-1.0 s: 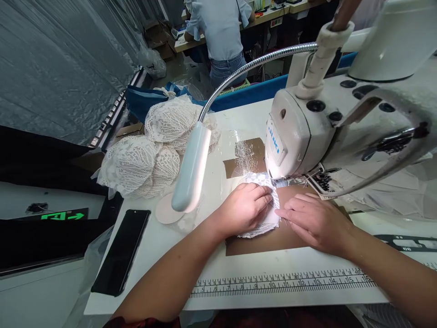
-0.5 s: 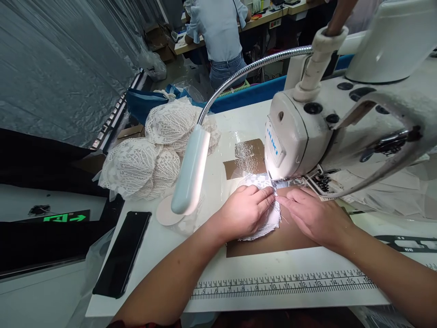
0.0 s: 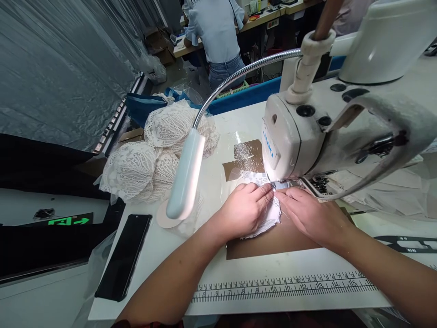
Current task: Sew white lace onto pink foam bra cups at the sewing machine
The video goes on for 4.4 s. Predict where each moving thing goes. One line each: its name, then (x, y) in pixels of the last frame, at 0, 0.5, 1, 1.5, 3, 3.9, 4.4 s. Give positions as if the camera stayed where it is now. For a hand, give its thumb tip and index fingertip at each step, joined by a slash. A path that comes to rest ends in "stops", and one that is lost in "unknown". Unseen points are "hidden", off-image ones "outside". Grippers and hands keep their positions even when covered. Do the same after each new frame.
pink foam bra cup with white lace: (257, 205) (253, 197) (251, 191) (249, 187) stops
left hand: (267, 209)/(275, 192) (267, 204)/(274, 192) (269, 209)/(272, 194) (271, 212)/(276, 201) (270, 210)/(274, 198) (267, 199)/(260, 206) (273, 210)/(275, 203)
right hand: (292, 200)/(279, 195) (292, 204)/(275, 196) (292, 201)/(274, 190) (291, 204)/(274, 198) (293, 206)/(277, 201) (294, 207)/(277, 206) (295, 209)/(277, 205)

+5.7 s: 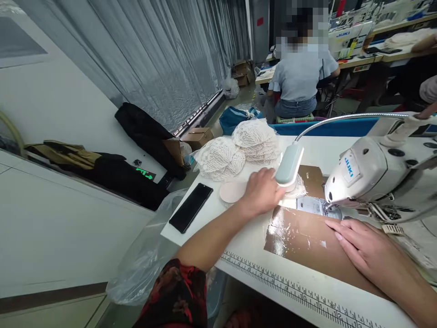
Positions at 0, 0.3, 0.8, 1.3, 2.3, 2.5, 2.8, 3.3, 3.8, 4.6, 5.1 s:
pink foam bra cup with white lace: (294, 185) (286, 176) stops
pink foam bra cup with white lace: (233, 191) (245, 210) (313, 258) (321, 255) (317, 244) (313, 238) (311, 235) (307, 229) (304, 225) (303, 222) (303, 219)
left hand: (283, 187)/(279, 179) (245, 211)/(246, 204) (310, 236)/(309, 229) (344, 239)/(324, 231) (326, 230)/(330, 218) (324, 230)/(326, 213) (320, 227)/(326, 211) (326, 236)/(327, 225) (320, 231)/(325, 223) (321, 224)/(324, 215) (317, 222)/(327, 220)
right hand: (342, 236)/(325, 222) (343, 234)/(325, 223) (351, 236)/(335, 227) (342, 252)/(343, 261) (338, 232)/(328, 219) (336, 230)/(329, 217) (337, 227)/(331, 217) (349, 228)/(333, 222) (347, 234)/(326, 222) stops

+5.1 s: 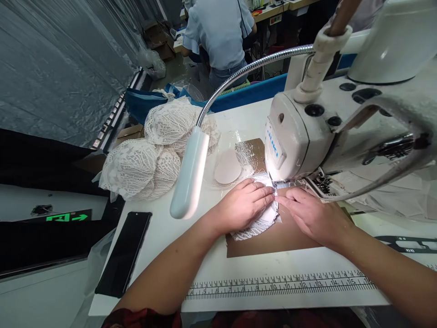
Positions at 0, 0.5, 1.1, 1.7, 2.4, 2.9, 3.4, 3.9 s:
pink foam bra cup with white lace: (256, 208) (257, 205) (257, 198) (254, 190) (255, 198) (253, 194) (253, 191) (252, 190)
left hand: (268, 207)/(277, 198) (268, 206)/(276, 193) (268, 203)/(273, 188) (247, 191)/(245, 196) (261, 213)/(256, 202) (222, 254)/(220, 256) (267, 209)/(267, 201) (264, 211)/(275, 201)
right hand: (293, 204)/(278, 200) (291, 201)/(276, 197) (293, 203)/(274, 194) (292, 204)/(275, 195) (285, 216)/(271, 213) (289, 219)/(274, 218) (292, 206)/(277, 203) (292, 206)/(274, 198)

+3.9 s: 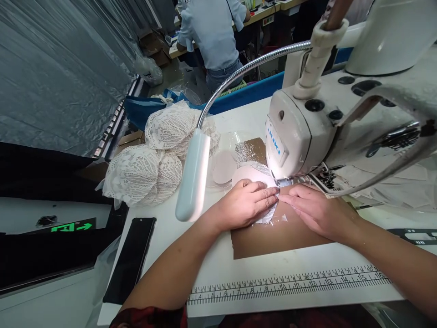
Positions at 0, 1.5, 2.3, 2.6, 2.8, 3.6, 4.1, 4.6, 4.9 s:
pink foam bra cup with white lace: (255, 190) (256, 193) (252, 188) (252, 185) (251, 183) (248, 178) (259, 203) stops
left hand: (268, 210)/(279, 199) (274, 210)/(277, 192) (274, 210)/(277, 193) (274, 208)/(279, 193) (273, 204)/(278, 191) (270, 199)/(269, 181) (279, 208)/(276, 193) (283, 209)/(281, 191) (282, 212)/(280, 194)
right hand: (297, 203)/(277, 197) (302, 204)/(283, 201) (301, 206)/(282, 201) (301, 206)/(283, 201) (303, 201)/(283, 196) (301, 201)/(281, 193) (301, 207)/(287, 205) (295, 219)/(297, 223) (295, 219)/(297, 223)

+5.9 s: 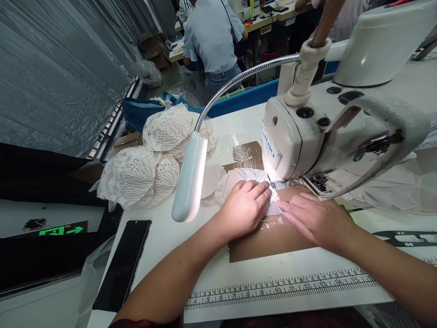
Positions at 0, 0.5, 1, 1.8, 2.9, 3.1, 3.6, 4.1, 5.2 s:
pink foam bra cup with white lace: (247, 191) (245, 187) (244, 182) (272, 253) (270, 266) (270, 266) (270, 267) (274, 273) (292, 279)
black thread snips: (404, 240) (404, 240) (404, 240) hidden (299, 224) (292, 224) (291, 224) (288, 226) (301, 234)
left hand: (269, 205)/(272, 192) (261, 203)/(270, 191) (262, 196)/(263, 181) (272, 252)/(271, 221) (276, 231)/(278, 224) (277, 233)/(278, 226) (279, 235)/(274, 234) (284, 239)/(278, 235) (285, 248)/(275, 237)

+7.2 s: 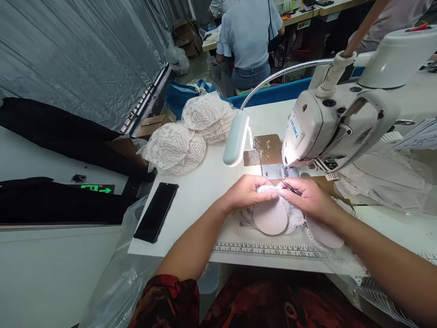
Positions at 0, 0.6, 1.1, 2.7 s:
pink foam bra cup with white lace: (270, 212) (265, 211) (266, 215) (265, 201)
left hand: (278, 196)/(273, 195) (279, 194)/(278, 193) (280, 198)/(278, 199) (255, 169)/(261, 174)
right hand: (278, 190)/(279, 197) (281, 193)/(276, 189) (281, 194)/(280, 196) (287, 195)/(282, 193)

